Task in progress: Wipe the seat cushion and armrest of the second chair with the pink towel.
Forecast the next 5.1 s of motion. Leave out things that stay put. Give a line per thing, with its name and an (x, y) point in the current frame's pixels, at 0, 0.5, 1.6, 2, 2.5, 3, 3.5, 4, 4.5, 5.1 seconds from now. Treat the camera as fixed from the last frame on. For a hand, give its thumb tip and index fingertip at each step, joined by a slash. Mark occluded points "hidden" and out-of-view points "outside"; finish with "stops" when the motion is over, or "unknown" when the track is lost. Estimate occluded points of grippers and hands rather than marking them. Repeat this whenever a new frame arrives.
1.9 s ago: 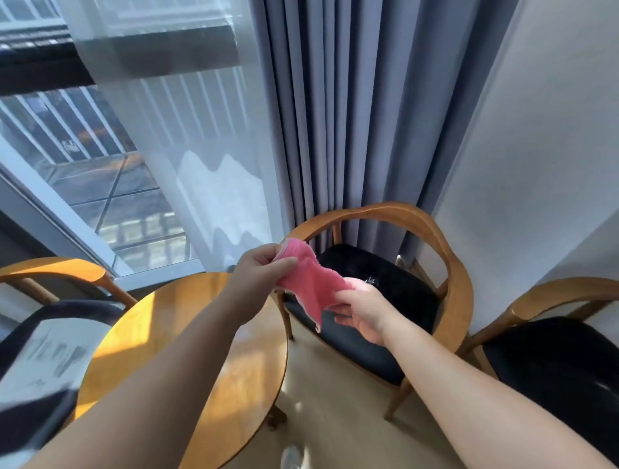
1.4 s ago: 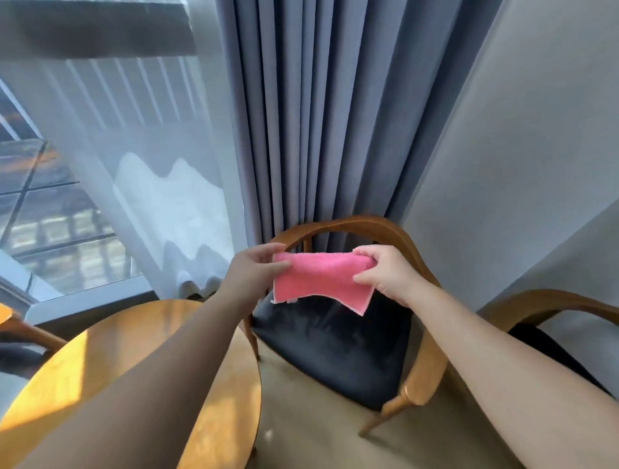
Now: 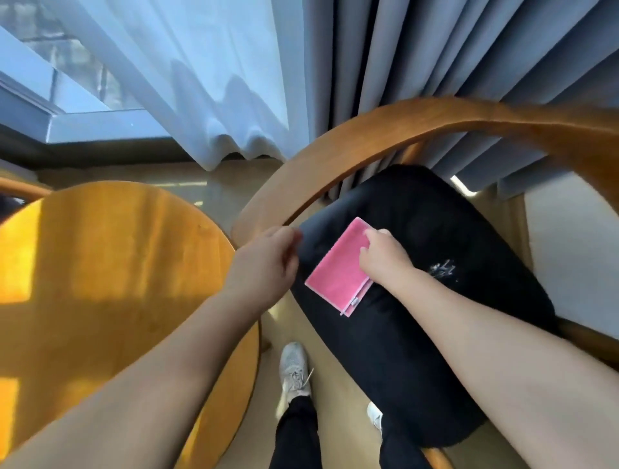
pink towel: (346, 267) (349, 253) (318, 272) (353, 214) (360, 271) (358, 311) (369, 248) (397, 228) (377, 324) (405, 246)
left hand: (295, 251)/(302, 238) (294, 186)/(304, 154) (305, 191)/(319, 166) (307, 189)/(317, 168) (311, 188)/(322, 165) (347, 174)/(363, 138) (347, 171)/(369, 142) (348, 170)/(375, 146) (349, 175)/(374, 148) (384, 155)/(423, 123)
right hand: (368, 246)/(367, 233) (327, 255)/(347, 231) (292, 274)/(307, 242) (328, 201)/(338, 191) (337, 267)/(351, 245) (335, 309)/(347, 290) (347, 235)/(364, 216) (378, 220)/(396, 201) (356, 315)/(373, 297) (386, 236)/(402, 218)

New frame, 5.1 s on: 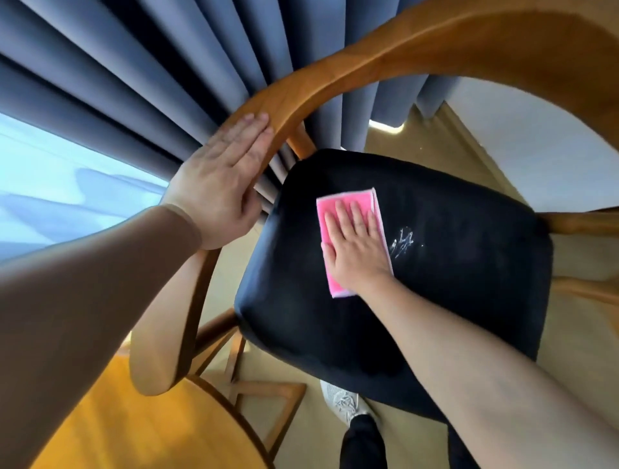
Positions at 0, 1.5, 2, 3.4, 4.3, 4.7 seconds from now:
pink towel: (353, 242) (410, 232) (422, 218) (450, 243) (473, 358) (472, 361)
left hand: (250, 188)/(268, 127) (344, 328)/(346, 276) (344, 328)/(346, 277) (353, 330)/(361, 276) (355, 332)/(362, 278) (376, 347)/(378, 310)
right hand: (327, 245)/(334, 214) (384, 232)/(392, 197) (396, 212)/(408, 179) (426, 233)/(445, 203) (452, 335)/(467, 307) (453, 338)/(470, 307)

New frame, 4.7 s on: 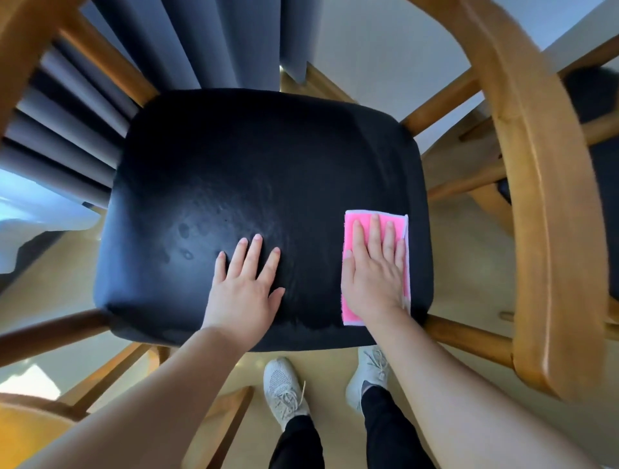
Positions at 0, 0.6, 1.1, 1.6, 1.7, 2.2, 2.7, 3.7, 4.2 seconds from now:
pink towel: (375, 268) (365, 144) (403, 229) (398, 283) (376, 287) (214, 251) (203, 301) hidden hidden
left hand: (279, 288)/(272, 249) (279, 291)/(273, 253) (281, 283)/(275, 243) (229, 320)/(230, 279) (203, 327)/(209, 286) (98, 379)/(114, 330) (83, 430)/(91, 375) unknown
right hand: (351, 249)/(361, 217) (343, 121)/(349, 95) (402, 210)/(423, 193) (386, 270)/(410, 250) (352, 275)/(374, 249) (167, 254)/(178, 213) (198, 325)/(161, 288) unknown

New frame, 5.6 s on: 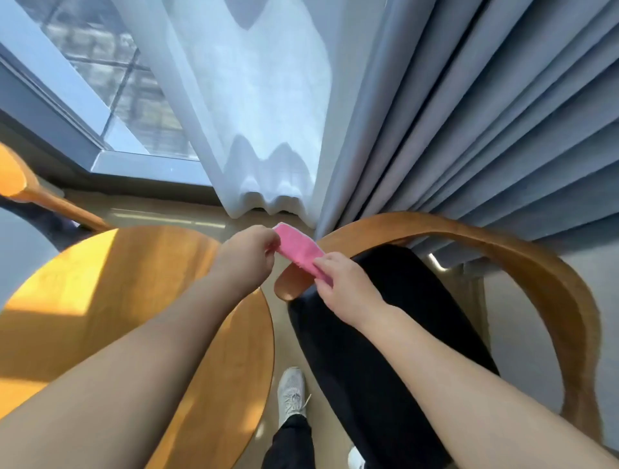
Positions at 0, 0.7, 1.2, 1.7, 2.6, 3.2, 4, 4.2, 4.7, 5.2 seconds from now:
pink towel: (301, 251) (307, 264) (349, 245) (381, 232) (439, 231) (449, 235) (535, 264) (558, 285) (561, 287) (559, 291)
left hand: (270, 245)/(279, 239) (254, 281)/(262, 275) (317, 280)/(304, 253) (338, 262)/(324, 234) (361, 256)/(356, 230) (405, 235)/(414, 215) (405, 233)/(417, 217) (400, 235)/(416, 217) (426, 245)/(438, 232) (511, 284)/(572, 261)
right hand: (318, 274)/(312, 270) (272, 290)/(276, 279) (325, 236)/(329, 236) (362, 227)/(358, 213) (427, 207)/(427, 214) (435, 213)/(439, 217) (532, 240)/(539, 250) (563, 261)/(569, 270) (569, 264)/(571, 264) (550, 283)/(573, 265)

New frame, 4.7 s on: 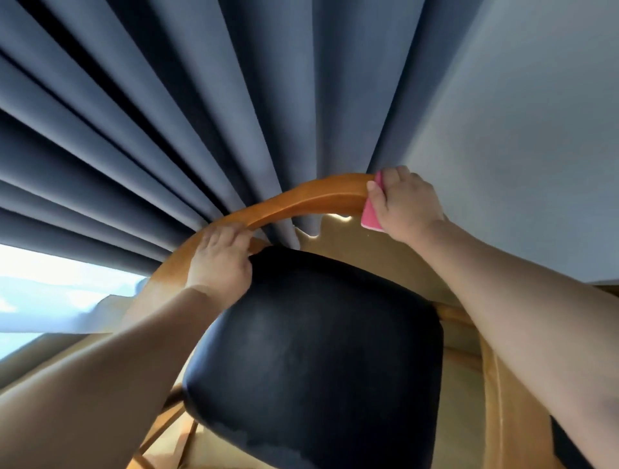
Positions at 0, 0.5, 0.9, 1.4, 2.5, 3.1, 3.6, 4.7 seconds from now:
pink towel: (387, 203) (390, 208) (420, 224) (449, 270) (487, 345) (500, 404) outside outside
left hand: (237, 260)/(243, 234) (345, 234)/(370, 175) (344, 231)/(366, 173) (345, 234)/(368, 172) (437, 308)/(491, 281) (431, 318)/(495, 291) (452, 373)/(513, 344) outside
right hand: (370, 179)/(384, 171) (373, 209)/(385, 171) (403, 223)/(424, 186) (440, 261)/(462, 245) (476, 329)/(522, 306) (486, 390)/(553, 374) (481, 449)/(565, 451) outside

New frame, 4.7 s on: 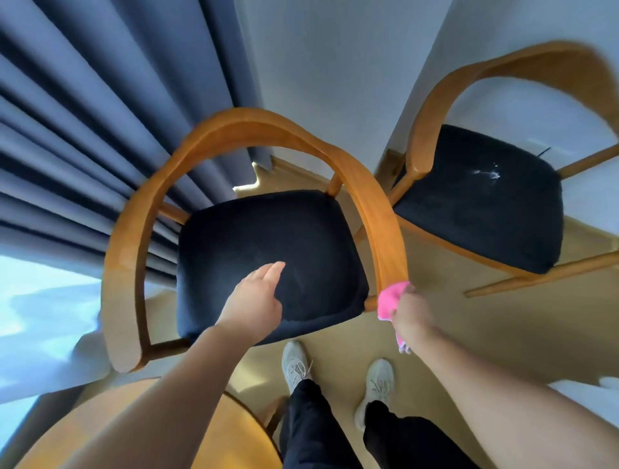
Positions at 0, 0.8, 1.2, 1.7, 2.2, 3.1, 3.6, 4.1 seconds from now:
pink towel: (395, 308) (385, 327) (302, 288) (244, 222) (203, 181) (278, 144) (254, 142) (231, 144)
left hand: (266, 295)/(280, 257) (381, 348)/(354, 285) (280, 289)/(281, 275) (227, 235)/(221, 219) (149, 249)/(129, 222) (170, 249)/(129, 222) stops
right hand: (399, 307)/(404, 307) (369, 332)/(360, 322) (312, 304)/(282, 284) (260, 210)/(249, 222) (211, 165)/(211, 179) (286, 157)/(268, 151) (264, 157)/(243, 150) (244, 160)/(222, 152)

